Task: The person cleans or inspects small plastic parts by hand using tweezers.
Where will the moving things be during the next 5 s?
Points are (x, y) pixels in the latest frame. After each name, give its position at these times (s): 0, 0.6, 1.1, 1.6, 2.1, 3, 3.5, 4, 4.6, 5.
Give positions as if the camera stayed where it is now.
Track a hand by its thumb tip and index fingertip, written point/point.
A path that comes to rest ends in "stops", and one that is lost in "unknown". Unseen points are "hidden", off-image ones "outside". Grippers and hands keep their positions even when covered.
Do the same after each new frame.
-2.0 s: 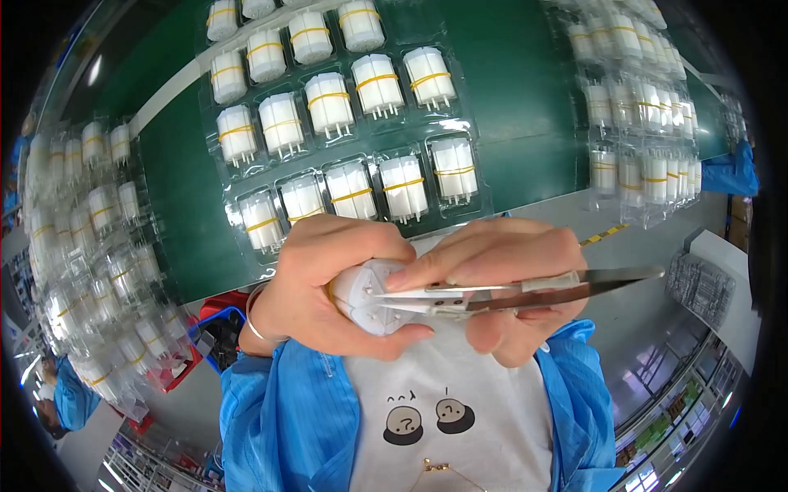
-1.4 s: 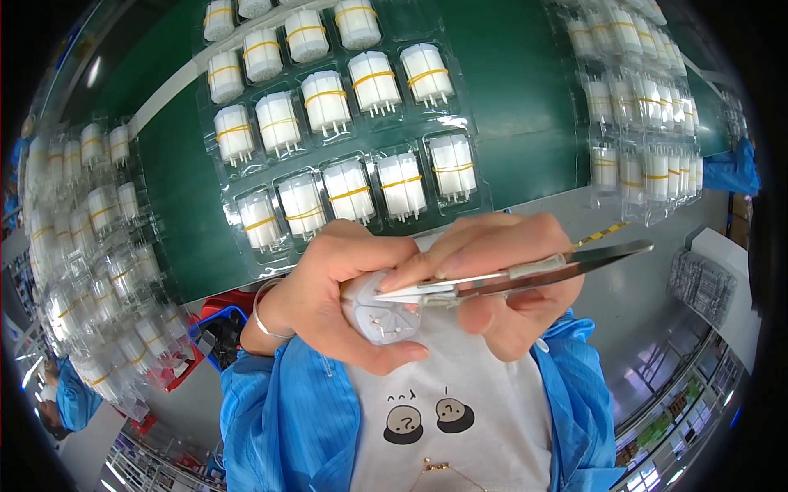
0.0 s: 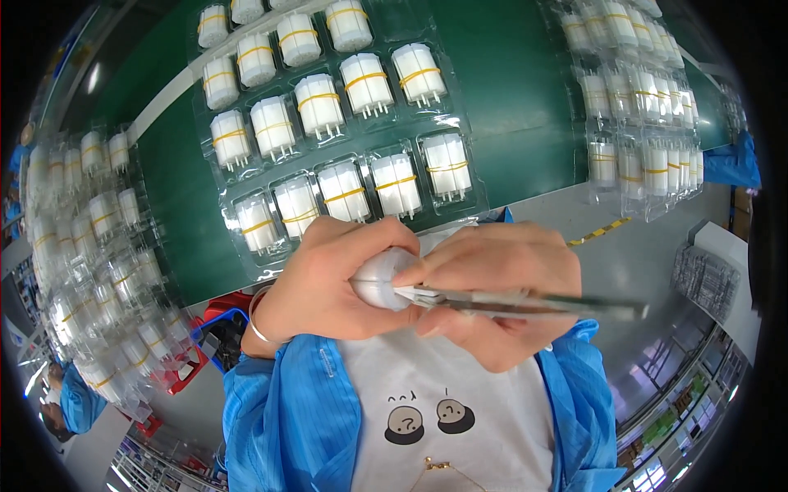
metal tweezers with white tips: (520, 304) (517, 270) (521, 256) (520, 273) (526, 279) (523, 298) (519, 264) (522, 283) (517, 254) (521, 258)
rubber-banded bundle of white plastic parts: (384, 278) (381, 315) (373, 282) (380, 275) (388, 267) (388, 289) (373, 291) (370, 281) (378, 266) (377, 268)
left hand: (416, 307)/(410, 257) (416, 364)/(407, 310) (420, 325)/(411, 272) (428, 283)/(403, 241) (418, 279)/(408, 239) (436, 314)/(413, 270) (427, 343)/(410, 268) (424, 302)/(390, 241) (421, 272)/(384, 228) (419, 272)/(384, 228)
right hand: (424, 321)/(427, 286) (443, 325)/(443, 282) (451, 297)/(445, 254) (482, 308)/(428, 260) (434, 296)/(443, 261) (433, 324)/(436, 274) (435, 290)/(439, 250) (469, 324)/(439, 268) (476, 275)/(440, 243) (492, 279)/(429, 244)

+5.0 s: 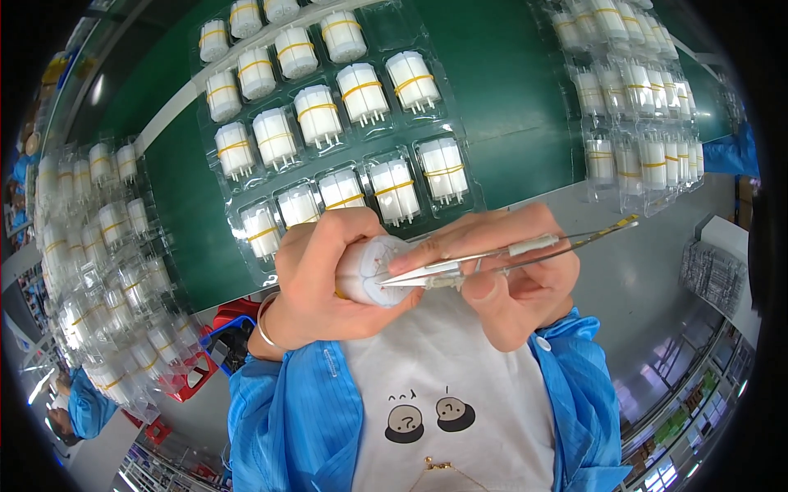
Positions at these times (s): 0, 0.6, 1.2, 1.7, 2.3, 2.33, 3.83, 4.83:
metal tweezers with white tips: (510, 256) (512, 264) (514, 272) (515, 263) (503, 266) (505, 266) (519, 279) (514, 261)
rubber-banded bundle of white plastic parts: (374, 271) (378, 271) (383, 307) (389, 288) (369, 275) (370, 275) (384, 295) (359, 275)
left hand: (417, 274)/(379, 232) (410, 277)/(381, 236) (423, 330)/(409, 287) (419, 313)/(407, 271) (426, 281)/(390, 230) (424, 277)/(392, 231) (435, 329)/(414, 272) (412, 321)/(380, 231)
right hand: (479, 276)/(421, 246) (435, 285)/(434, 262) (440, 308)/(444, 263) (431, 289)/(427, 257) (430, 310)/(429, 271) (427, 307)/(425, 270) (462, 309)/(444, 259) (444, 292)/(455, 246)

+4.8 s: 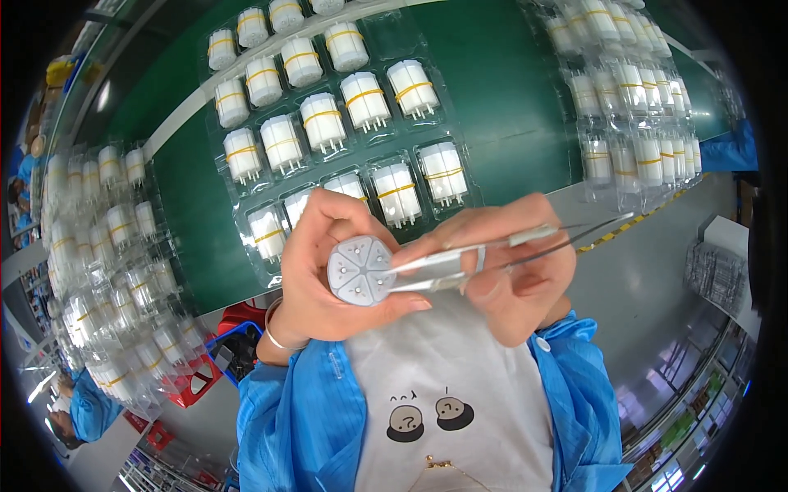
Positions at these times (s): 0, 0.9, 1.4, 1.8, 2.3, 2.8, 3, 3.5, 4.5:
metal tweezers with white tips: (507, 252) (505, 257) (531, 216) (558, 182) (547, 167) (481, 170) (471, 177) (448, 175) (387, 299)
rubber-banded bundle of white plastic parts: (361, 269) (389, 275) (392, 254) (388, 71) (388, 37) stops
rubber-banded bundle of white plastic parts: (241, 154) (241, 154) (241, 154) (241, 154) (241, 154) (241, 154) (223, 159) (107, 271) (335, 294)
left hand: (412, 315)/(380, 228) (447, 306)/(412, 252) (447, 289)/(418, 233) (413, 97)/(393, 45) (289, 135)/(258, 71) (257, 185)/(222, 148) (262, 191)/(230, 149) (260, 287)/(218, 172) (374, 296)/(342, 268)
right hand: (441, 284)/(451, 239) (425, 283)/(425, 244) (482, 238)/(482, 203) (561, 179)/(530, 170) (531, 172)/(521, 157) (447, 189)/(436, 175) (435, 197)/(424, 183) (423, 203)/(413, 180) (351, 350)/(345, 288)

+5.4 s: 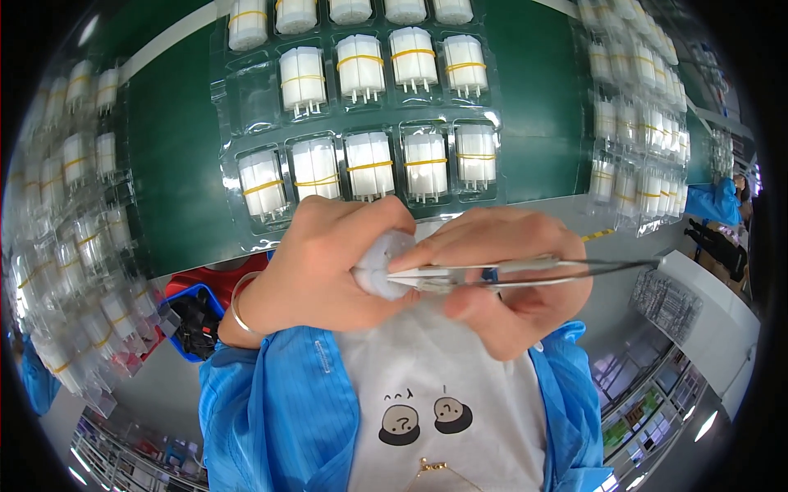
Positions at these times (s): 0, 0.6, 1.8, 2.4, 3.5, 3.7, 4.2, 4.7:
metal tweezers with white tips: (522, 273) (526, 282) (542, 258) (541, 267) (559, 287) (554, 280) (548, 270) (553, 287)
rubber-banded bundle of white plastic parts: (384, 264) (387, 310) (393, 264) (396, 260) (410, 267) (404, 264) (402, 261) (408, 293)
left hand: (413, 280)/(408, 240) (416, 367)/(436, 290) (429, 261)/(409, 220) (416, 265)/(412, 219) (427, 292)/(427, 232) (436, 289)/(423, 223) (430, 281)/(397, 210) (445, 308)/(431, 264)
right hand: (421, 303)/(437, 251) (502, 354)/(460, 278) (537, 309)/(484, 230) (494, 328)/(455, 247) (536, 340)/(478, 274) (557, 329)/(477, 263) (526, 306)/(496, 240) (533, 337)/(477, 263)

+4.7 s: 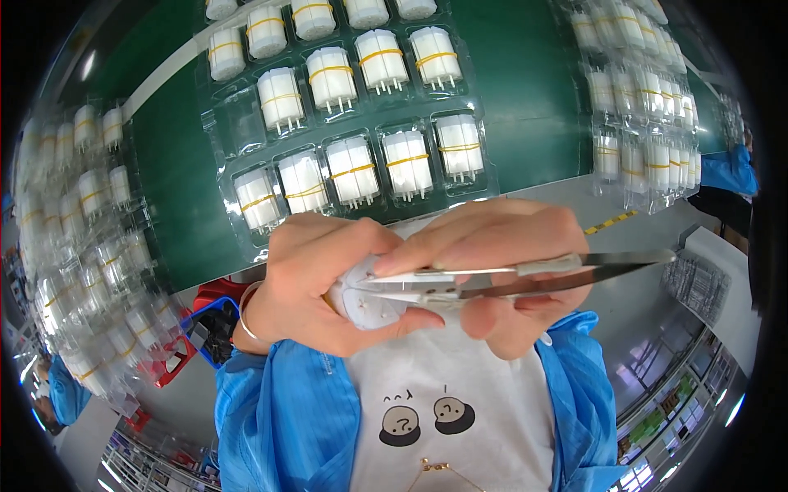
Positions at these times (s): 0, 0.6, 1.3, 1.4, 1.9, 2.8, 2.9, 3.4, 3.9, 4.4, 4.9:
metal tweezers with white tips: (515, 279) (522, 293) (519, 268) (519, 269) (523, 288) (523, 268) (527, 282) (542, 274) (529, 288) (533, 299) (536, 301)
rubber-banded bundle of white plastic parts: (369, 293) (378, 300) (372, 278) (372, 278) (378, 275) (380, 306) (382, 305) (376, 288) stops
left hand: (425, 306)/(399, 262) (426, 324)/(398, 276) (434, 285)/(386, 236) (432, 283)/(385, 236) (424, 286)/(386, 225) (425, 353)/(404, 290) (426, 352)/(405, 289) (417, 331)/(411, 264) (432, 300)/(396, 243) (424, 297)/(392, 241) (427, 313)/(415, 256)
right hand: (488, 336)/(431, 259) (434, 322)/(425, 268) (503, 325)/(470, 239) (501, 324)/(471, 239) (441, 312)/(445, 266) (442, 308)/(451, 261) (436, 309)/(450, 264) (540, 334)/(498, 243) (505, 361)/(465, 260) (499, 351)/(471, 276) (489, 367)/(447, 289)

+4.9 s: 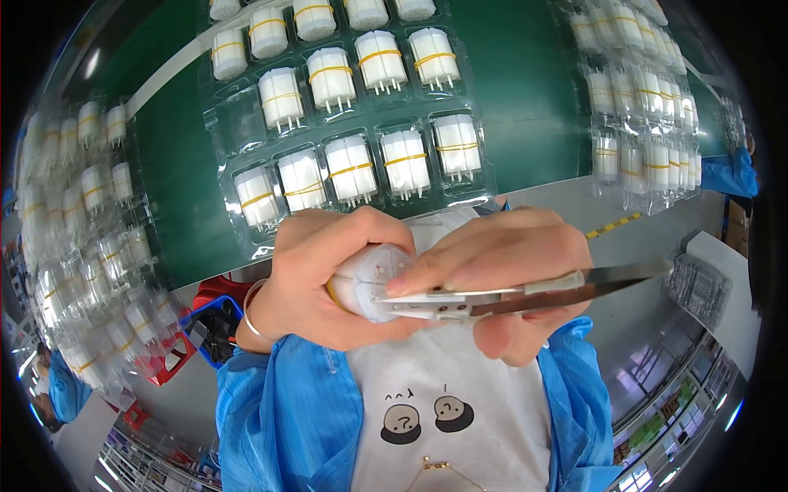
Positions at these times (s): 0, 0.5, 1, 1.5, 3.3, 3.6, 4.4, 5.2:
metal tweezers with white tips: (527, 295) (521, 321) (523, 317) (525, 331) (520, 345) (520, 345) (536, 301) (544, 234)
rubber-banded bundle of white plastic parts: (369, 282) (366, 284) (369, 287) (370, 284) (379, 282) (379, 282) (384, 318) (365, 280)
left hand: (421, 310)/(408, 253) (408, 304)/(389, 249) (404, 314)/(389, 254) (406, 303)/(393, 250) (409, 296)/(397, 248) (413, 297)/(397, 249) (423, 355)/(410, 301) (417, 331)/(398, 264)
right hand: (479, 361)/(438, 284) (459, 380)/(452, 291) (457, 372)/(456, 294) (460, 381)/(461, 301) (437, 380)/(456, 302) (439, 379)/(457, 303) (500, 376)/(474, 291) (511, 276)/(479, 224)

